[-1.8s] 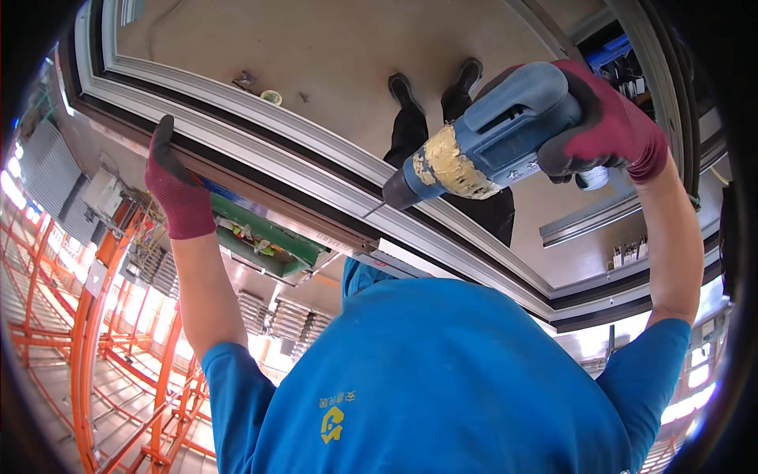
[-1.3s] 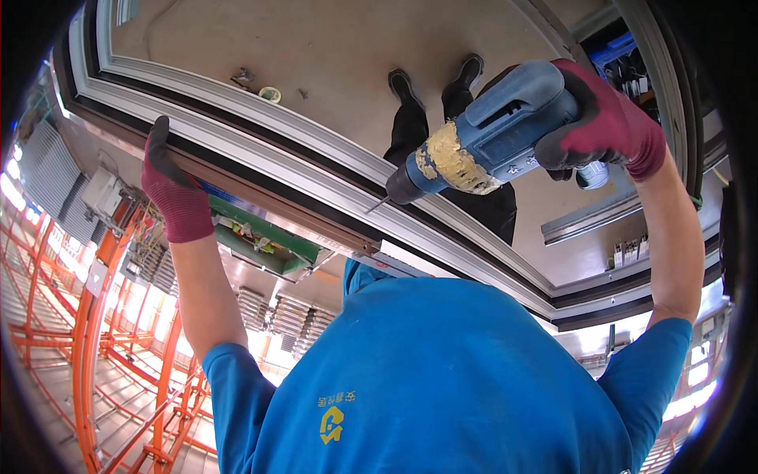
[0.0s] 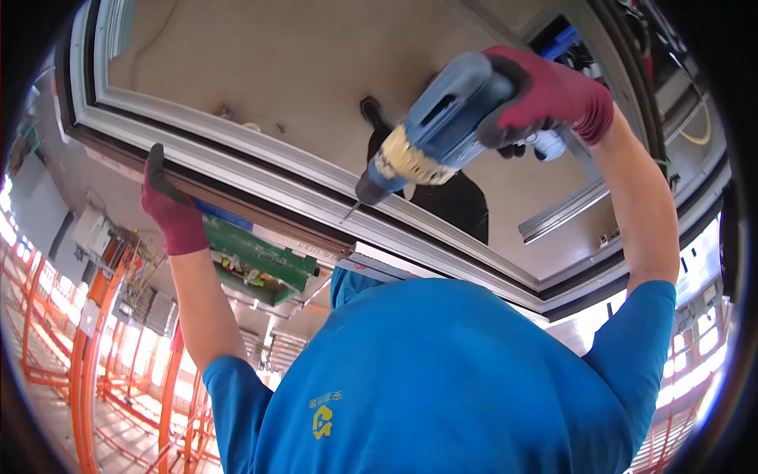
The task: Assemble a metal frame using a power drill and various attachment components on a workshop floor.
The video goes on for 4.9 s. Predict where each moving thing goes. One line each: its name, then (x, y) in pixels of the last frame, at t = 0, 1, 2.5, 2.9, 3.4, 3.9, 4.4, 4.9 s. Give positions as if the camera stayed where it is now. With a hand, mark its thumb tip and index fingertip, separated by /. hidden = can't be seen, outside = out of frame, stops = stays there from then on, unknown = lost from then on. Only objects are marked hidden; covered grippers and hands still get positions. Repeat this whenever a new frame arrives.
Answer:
blue power drill with taped nose: (436, 128) (603, 44) hidden hidden hidden hidden hidden hidden
long aluminium crossbar profile: hidden hidden hidden hidden (664, 291) (669, 258) (685, 286) (684, 307)
left hand: (156, 157)/(161, 147) (147, 168)/(158, 153) (560, 258)/(573, 252) (606, 311)/(615, 309) (650, 279)/(654, 272) (648, 259)/(648, 250) (663, 261)/(668, 253) (667, 279)/(674, 264)
right hand: (491, 145)/(450, 100) (625, 48)/(613, 55) (470, 303)/(464, 301) (552, 279)/(546, 273) (627, 267)/(624, 263) (656, 211)/(649, 207) (667, 253)/(667, 243) (660, 289)/(666, 287)

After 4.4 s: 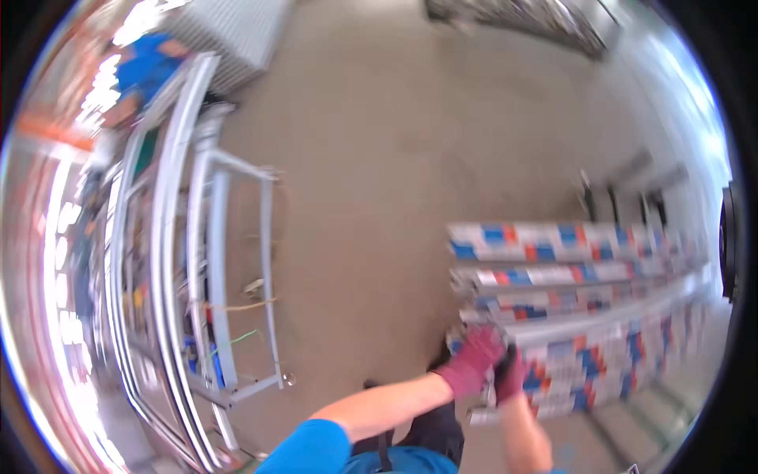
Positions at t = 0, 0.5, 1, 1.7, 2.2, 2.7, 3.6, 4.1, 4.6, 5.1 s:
long aluminium crossbar profile: (592, 322) (528, 431) outside outside outside (140, 449) (117, 418) (112, 397) (129, 454) (132, 463)
left hand: (492, 374)/(500, 346) (390, 432)/(412, 390) (271, 452)/(277, 427) outside/(192, 473) outside (195, 472)/(195, 461) (124, 363)/(129, 359) (125, 324)/(135, 317) (175, 453)/(183, 458) (157, 451)/(165, 452)
right hand: (514, 343)/(495, 334) (531, 416)/(551, 393) (510, 411)/(505, 396) outside/(423, 469) outside/(163, 471) outside outside (187, 473)/(195, 471) (158, 444)/(166, 445) (145, 445)/(152, 446)

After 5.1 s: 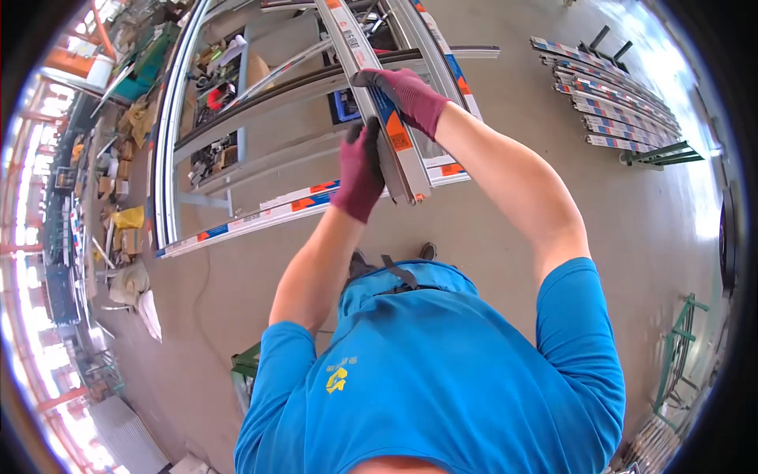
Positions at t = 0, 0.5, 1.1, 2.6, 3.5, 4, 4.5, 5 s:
long aluminium crossbar profile: (349, 41) (226, 93) (227, 87) (196, 126) (203, 134) (218, 129) (222, 107) (235, 98)
left hand: (365, 119)/(386, 123) (283, 210)/(300, 214) (210, 203)/(218, 188) (223, 165)/(233, 162) (246, 173)/(256, 174) (270, 181)/(276, 186) (267, 187)/(273, 190) (268, 187)/(275, 191)
right hand: (357, 75)/(363, 91) (254, 107)/(264, 112) (226, 105)/(238, 114) (242, 219)/(237, 201) (324, 145)/(341, 149) (334, 157)/(351, 162) (327, 162)/(343, 167) (327, 163)/(341, 166)

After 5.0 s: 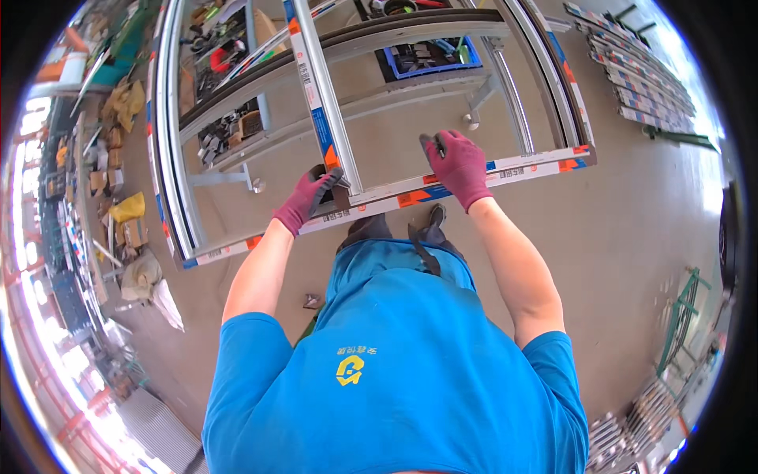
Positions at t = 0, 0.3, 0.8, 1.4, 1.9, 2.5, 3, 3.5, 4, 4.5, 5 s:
long aluminium crossbar profile: (306, 53) (303, 50) (303, 24) (294, 23) hidden hidden hidden (299, 27) stops
green cordless screwdriver: hidden hidden (370, 401) (357, 397) (322, 427) (286, 413) (297, 424) (339, 453) (359, 408) (367, 359) (374, 338)
blue screw: hidden hidden hidden hidden hidden hidden hidden (383, 391) (369, 315) (348, 271) (353, 239)
left hand: (337, 172)/(342, 173) (343, 174)/(345, 176) (329, 144)/(337, 153) (340, 128)/(338, 126) (356, 372)/(365, 379) (332, 355)/(336, 356) (338, 378)/(346, 378) (379, 387)/(385, 390) (359, 306)/(371, 310) (336, 261)/(346, 268) (310, 255)/(321, 254)
right hand: (426, 143)/(439, 147) (450, 148)/(459, 148) (370, 329)/(376, 332) (346, 375)/(356, 387) (307, 398)/(314, 404) (267, 369)/(269, 371) (279, 381)/(283, 383) (318, 414)/(335, 417) (340, 385)/(355, 380) (351, 353)/(357, 345) (357, 330)/(362, 322)

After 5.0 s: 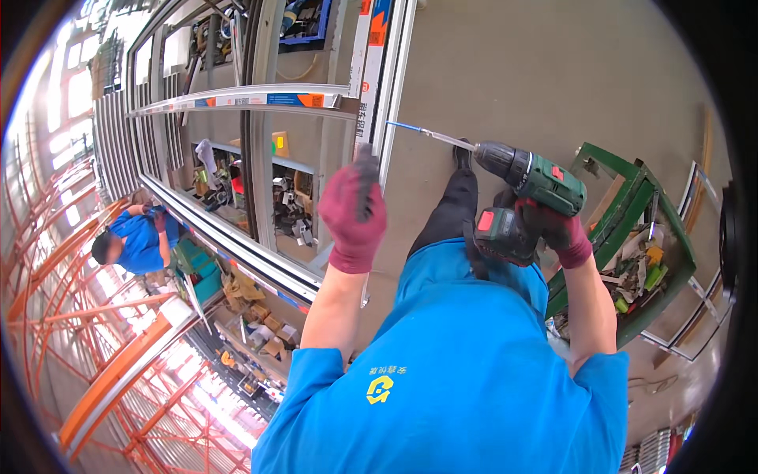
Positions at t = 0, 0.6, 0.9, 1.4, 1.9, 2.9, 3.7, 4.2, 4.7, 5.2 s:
green cordless screwdriver: (535, 181) (504, 159) (492, 154) (483, 148) (481, 148) (466, 142) (504, 198) (489, 215) (488, 219) (498, 171)
blue screw: (405, 126) (394, 110) (393, 111) (389, 107) (385, 107) (375, 108) hidden hidden hidden hidden
blue screw: hidden hidden hidden hidden hidden hidden hidden (358, 152) (370, 148) (391, 116)
left hand: (375, 176)/(377, 161) (310, 84)/(325, 86) (310, 84)/(324, 97) (311, 88)/(321, 93) (316, 89)/(327, 94) (322, 90)/(333, 96) (320, 151)/(317, 139) (361, 154)/(338, 129) (373, 151)/(376, 139) (398, 117)/(407, 113)
right hand: (523, 206)/(520, 192) (498, 186)/(492, 171) (489, 184)/(478, 159) (482, 176)/(471, 154) (479, 174)/(470, 149) (472, 156)/(454, 123) (499, 221)/(489, 186) (477, 234)/(471, 207) (479, 232)/(473, 204) (488, 197)/(483, 176)

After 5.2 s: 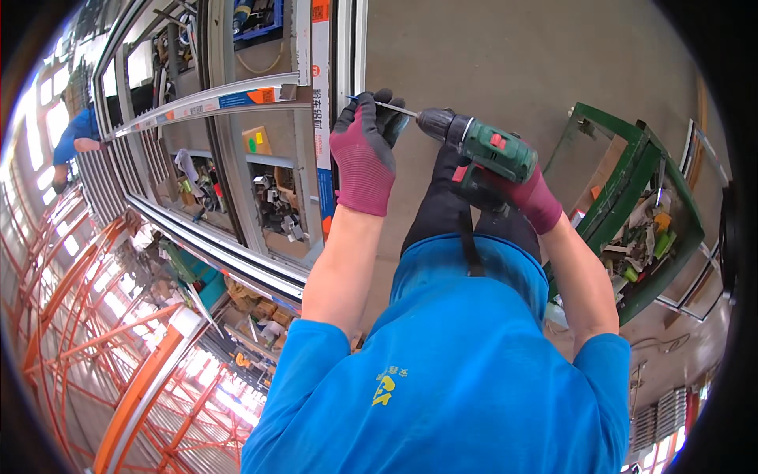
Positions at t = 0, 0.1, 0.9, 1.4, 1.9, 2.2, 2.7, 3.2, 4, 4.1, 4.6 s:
green cordless screwdriver: (486, 146) (484, 139) (476, 115) (472, 124) (464, 127) (457, 125) (454, 127) (601, 250) hidden hidden hidden
left hand: (362, 98)/(373, 92) (361, 94)/(372, 89) (367, 109)/(373, 101) (324, 34)/(308, 44) (322, 38)/(309, 45) (318, 43)/(307, 48) (317, 44)/(305, 51) (271, 41)/(277, 38) (305, 28)/(312, 48) (312, 34)/(322, 51) (333, 33)/(339, 58)
right hand: (477, 177)/(469, 153) (477, 169)/(469, 146) (471, 142)/(461, 123) (467, 153)/(457, 128) (470, 147)/(449, 109) (463, 135)/(441, 103) (460, 138)/(438, 104) (587, 258)/(614, 241) (639, 218)/(655, 210) (634, 140)/(648, 122) outside

